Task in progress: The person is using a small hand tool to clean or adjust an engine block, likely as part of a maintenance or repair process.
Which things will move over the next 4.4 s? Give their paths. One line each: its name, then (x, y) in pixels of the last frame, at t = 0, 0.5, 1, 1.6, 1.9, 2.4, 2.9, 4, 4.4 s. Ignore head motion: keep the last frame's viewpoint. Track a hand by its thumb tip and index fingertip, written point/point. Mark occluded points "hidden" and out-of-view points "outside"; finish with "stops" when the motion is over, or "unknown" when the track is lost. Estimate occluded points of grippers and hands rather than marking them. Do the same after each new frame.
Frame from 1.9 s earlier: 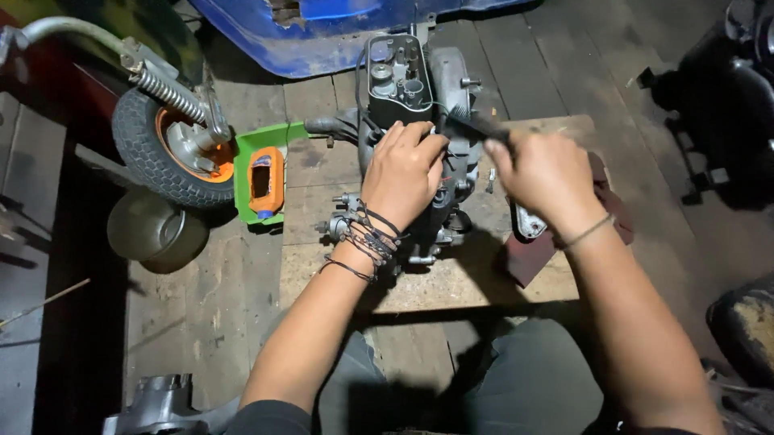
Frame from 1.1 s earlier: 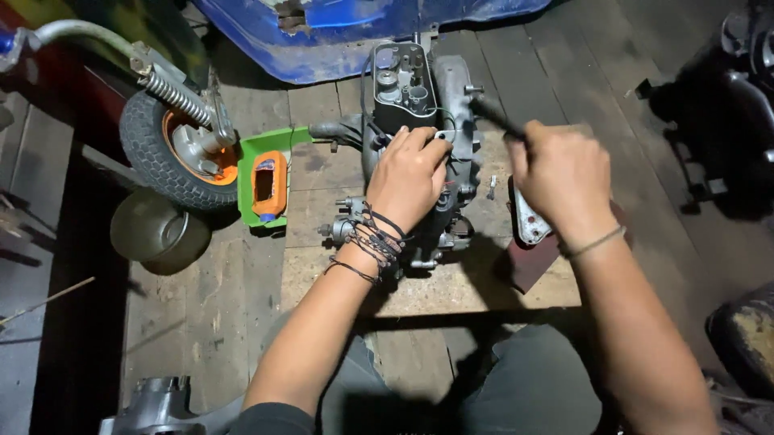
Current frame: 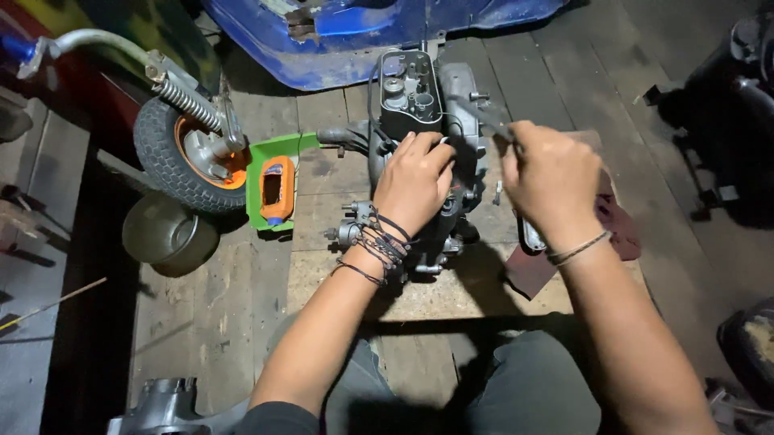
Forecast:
black wire brush: (505, 134) (473, 105) (480, 100) (482, 151) (489, 141) (501, 126) (519, 120) (510, 124) (483, 141)
left hand: (450, 163)/(451, 157) (452, 163)/(453, 155) (447, 153)/(446, 133) (444, 153)/(445, 141) stops
right hand: (514, 153)/(512, 141) (471, 134)/(480, 120) (485, 123)/(490, 110) (494, 160)/(502, 164) (500, 162)/(511, 154) (514, 151)/(516, 139) (529, 149)/(534, 136) (517, 153)/(520, 140) (492, 166)/(498, 159)

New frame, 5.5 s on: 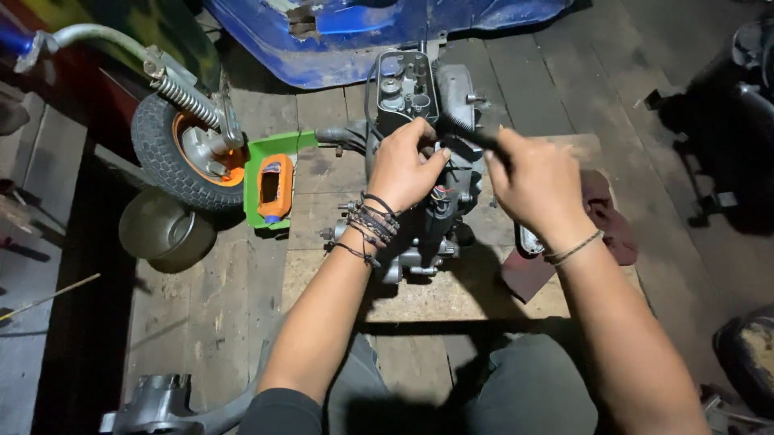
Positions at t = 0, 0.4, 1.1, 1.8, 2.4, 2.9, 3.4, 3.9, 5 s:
black wire brush: (479, 138) (489, 109) (482, 88) (536, 121) (540, 125) (524, 132) (527, 130) (509, 147) (513, 130)
small metal bracket: (445, 146) (444, 144) (459, 131) (466, 141) stops
left hand: (444, 154)/(435, 141) (444, 153)/(436, 141) (443, 152)/(454, 131) (445, 157)/(460, 156) stops
right hand: (492, 160)/(497, 155) (491, 137)/(494, 125) (479, 125)/(493, 115) (547, 141)/(544, 144) (547, 147)/(554, 142) (533, 154)/(533, 157) (540, 154)/(551, 153) (522, 172)/(510, 144) (523, 154)/(517, 134)

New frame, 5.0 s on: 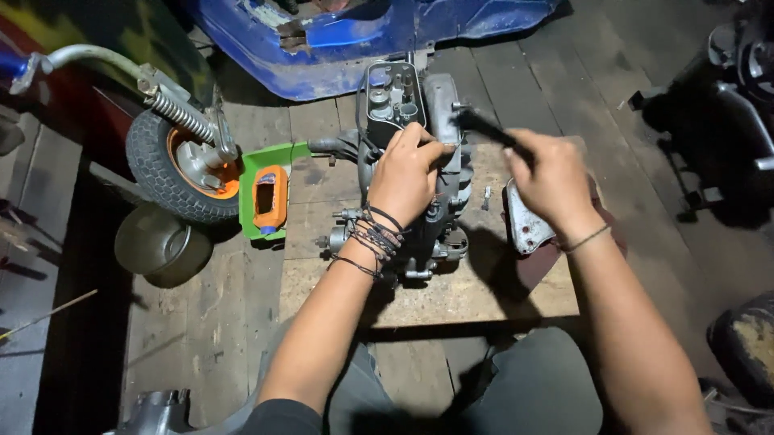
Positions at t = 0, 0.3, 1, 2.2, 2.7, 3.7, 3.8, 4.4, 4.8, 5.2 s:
black wire brush: (497, 135) (489, 145) (518, 126) (503, 135) (513, 127) (514, 133) (506, 133) (513, 133) (520, 121) (508, 125)
small metal bracket: (450, 147) (447, 147) (448, 148) (435, 142) (436, 143) (437, 143) (437, 141) (442, 137) stops
left hand: (432, 163)/(446, 157) (432, 163)/(447, 156) (432, 162)/(445, 153) (430, 156)/(432, 150) (430, 157)/(433, 152) (430, 157)/(431, 153) (431, 156)/(432, 152) (446, 152)/(443, 148) (444, 146)/(441, 143) (443, 146)/(444, 141)
right hand: (507, 157)/(500, 139) (502, 169)/(493, 152) (527, 145)/(522, 133) (514, 159)/(510, 149) (520, 155)/(519, 151) (524, 155)/(530, 153) (510, 161)/(517, 162) (522, 159)/(531, 172) (530, 147)/(530, 155) (510, 150)/(512, 161)

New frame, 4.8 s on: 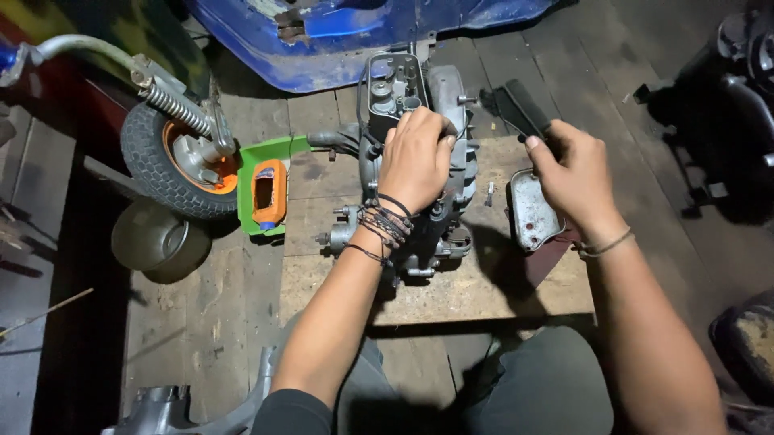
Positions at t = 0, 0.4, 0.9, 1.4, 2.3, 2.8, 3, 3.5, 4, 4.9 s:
black wire brush: (527, 115) (515, 120) (522, 120) (536, 106) (521, 122) (510, 130) (522, 112) (490, 138) (535, 104) (510, 121)
left hand: (449, 142)/(446, 138) (447, 141)/(448, 136) (463, 144)/(459, 132) (454, 135)/(462, 113) (451, 133)/(462, 114) stops
right hand: (537, 142)/(538, 151) (518, 146)/(520, 157) (530, 144)/(529, 157) (543, 132)/(539, 132) (532, 145)/(527, 133) (514, 150)/(512, 124) (528, 138)/(525, 116) (497, 156)/(491, 140) (539, 127)/(532, 116) (519, 139)/(514, 130)

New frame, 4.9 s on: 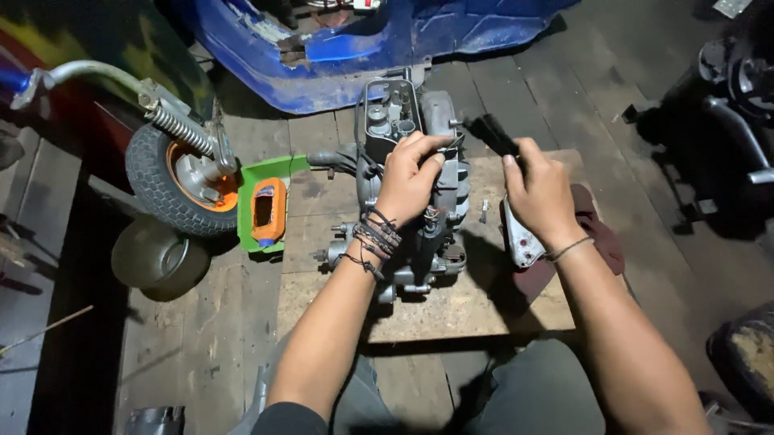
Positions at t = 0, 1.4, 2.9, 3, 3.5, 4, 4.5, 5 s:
black wire brush: (501, 143) (508, 132) (482, 158) (501, 138) (514, 134) (502, 137) (489, 157) (497, 142)
right hand: (510, 160)/(505, 151) (519, 154)/(512, 140) (491, 171)/(483, 154) (503, 155)/(501, 141) (520, 152)/(514, 142) (513, 153)/(506, 145) (497, 172)/(487, 154) (516, 163)/(505, 137)

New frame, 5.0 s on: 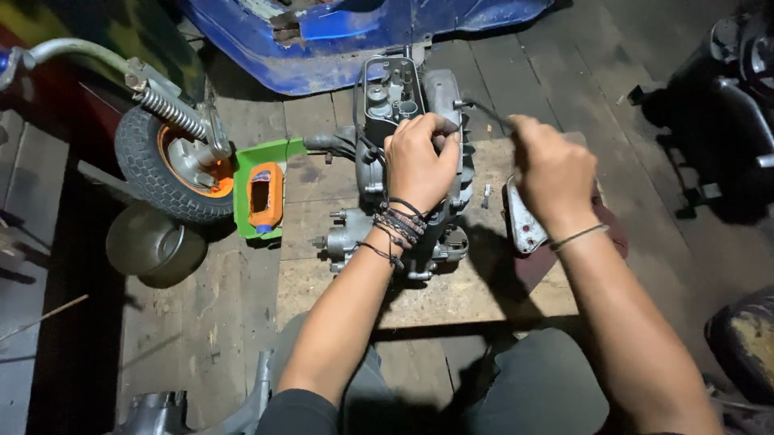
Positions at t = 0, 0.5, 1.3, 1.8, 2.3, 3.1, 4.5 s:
black wire brush: (503, 124) (508, 125) (488, 99) (496, 96) (508, 115) (489, 148) (480, 153)
small metal bracket: (449, 132) (449, 134) (456, 131) (451, 140) (444, 145) (446, 142) (435, 149)
left hand: (455, 140)/(452, 135) (453, 142)/(449, 135) (453, 145)/(451, 141) (448, 152)/(448, 145) (449, 146)/(445, 145) (446, 153)/(439, 152) (436, 152)/(434, 145)
right hand: (522, 147)/(512, 120) (520, 141)/(509, 118) (475, 125)/(475, 127) (467, 117)/(469, 121) (503, 134)/(506, 154) (495, 170)/(492, 155) (486, 166)/(483, 161)

